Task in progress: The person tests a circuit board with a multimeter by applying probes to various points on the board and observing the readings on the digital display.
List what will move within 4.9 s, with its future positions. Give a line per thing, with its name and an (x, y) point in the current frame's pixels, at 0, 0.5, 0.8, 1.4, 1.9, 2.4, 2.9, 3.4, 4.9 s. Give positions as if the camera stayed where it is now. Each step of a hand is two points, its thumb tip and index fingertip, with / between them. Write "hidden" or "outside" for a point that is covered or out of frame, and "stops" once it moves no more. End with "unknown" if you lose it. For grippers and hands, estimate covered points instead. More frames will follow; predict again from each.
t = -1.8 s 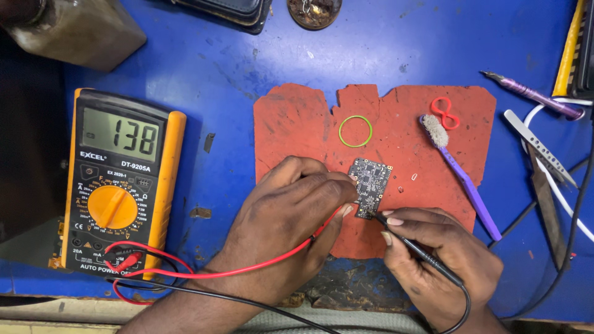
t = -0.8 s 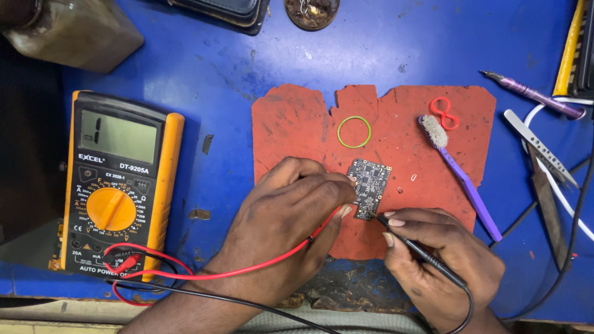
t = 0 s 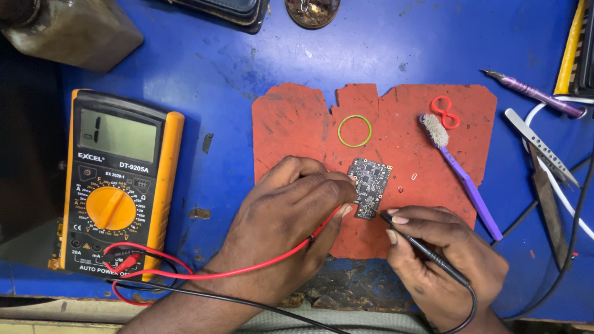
black multimeter probe: (426, 250) (422, 248) (422, 247) (423, 247) (428, 247) (428, 247) (418, 243) stops

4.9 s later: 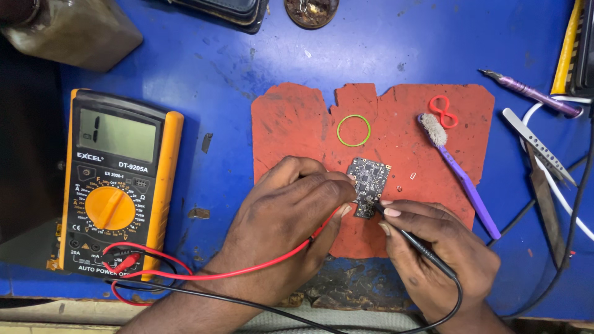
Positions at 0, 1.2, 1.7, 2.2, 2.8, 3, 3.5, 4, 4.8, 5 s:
black multimeter probe: (415, 241) (420, 240) (421, 239) (420, 239) (425, 239) (424, 238) (421, 237) (428, 243) (430, 240) (424, 234)
right hand: (387, 220)/(399, 211) (392, 220)/(405, 212) (393, 219)/(405, 212) (391, 220)/(404, 211) (396, 218)/(406, 211) (395, 219)/(407, 211) (394, 218)/(406, 210) (396, 222)/(411, 218) (396, 219)/(409, 213) (399, 214)/(410, 206)

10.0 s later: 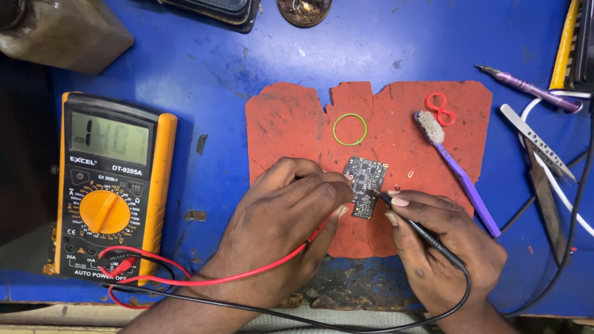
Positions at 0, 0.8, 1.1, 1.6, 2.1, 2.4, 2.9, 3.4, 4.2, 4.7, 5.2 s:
black multimeter probe: (421, 231) (444, 210) (431, 222) stops
red multimeter probe: (319, 226) (312, 235) stops
right hand: (394, 212)/(404, 202) (409, 195)/(424, 187) (394, 201)/(410, 198) (392, 202)/(408, 196) (392, 203)/(408, 195) stops

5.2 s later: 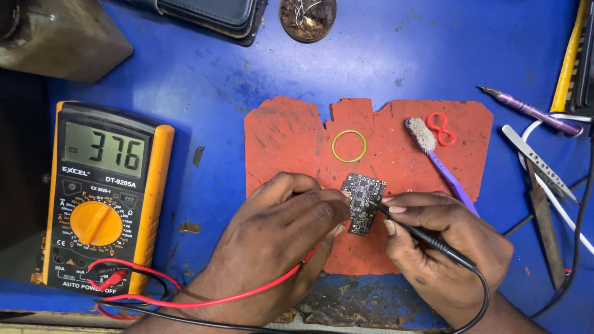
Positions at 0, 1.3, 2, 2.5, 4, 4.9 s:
black multimeter probe: (426, 238) (420, 235) (420, 234) (419, 234) (423, 234) (413, 234)
right hand: (391, 220)/(404, 209) (387, 217)/(399, 209) (386, 219)/(397, 207) (386, 218)/(396, 206) (387, 218)/(399, 208) (381, 218)/(391, 207)

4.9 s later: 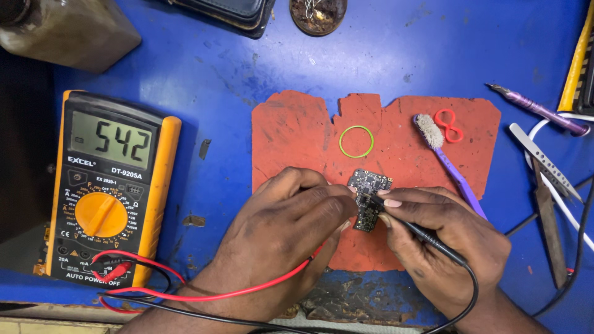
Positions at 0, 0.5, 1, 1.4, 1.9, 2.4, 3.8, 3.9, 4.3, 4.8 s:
black multimeter probe: (420, 231) (419, 231) (420, 231) (419, 230) (419, 231) (476, 250) (428, 261) (427, 261) (430, 260) (424, 259)
right hand: (387, 215)/(398, 203) (387, 214)/(399, 203) (386, 214)/(397, 203) (387, 215)/(397, 203) (387, 216)/(396, 202) (431, 221)/(464, 216) (396, 236)/(415, 235) (395, 236)/(414, 235) (396, 238)/(412, 236) (394, 235)/(409, 233)

